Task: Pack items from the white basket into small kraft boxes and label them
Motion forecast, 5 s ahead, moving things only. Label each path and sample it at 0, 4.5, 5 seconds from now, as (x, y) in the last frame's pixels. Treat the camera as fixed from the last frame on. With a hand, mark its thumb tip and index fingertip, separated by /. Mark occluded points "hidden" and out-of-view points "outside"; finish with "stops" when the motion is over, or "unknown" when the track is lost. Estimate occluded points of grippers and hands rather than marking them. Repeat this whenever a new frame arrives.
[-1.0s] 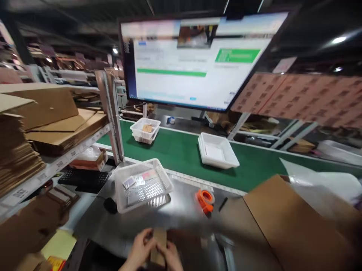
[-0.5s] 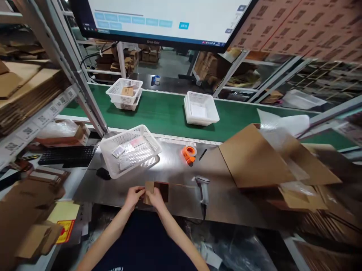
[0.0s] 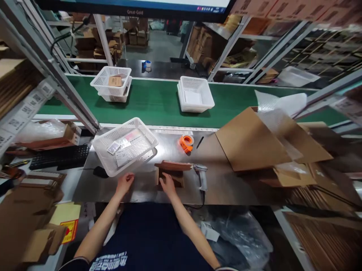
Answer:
flat pink packet: (133, 136) (143, 133) (182, 178)
left hand: (132, 178)/(134, 176) (139, 136)/(139, 137) (167, 170)/(167, 166)
right hand: (160, 178)/(161, 175) (185, 192)/(183, 188) (180, 179)/(177, 176)

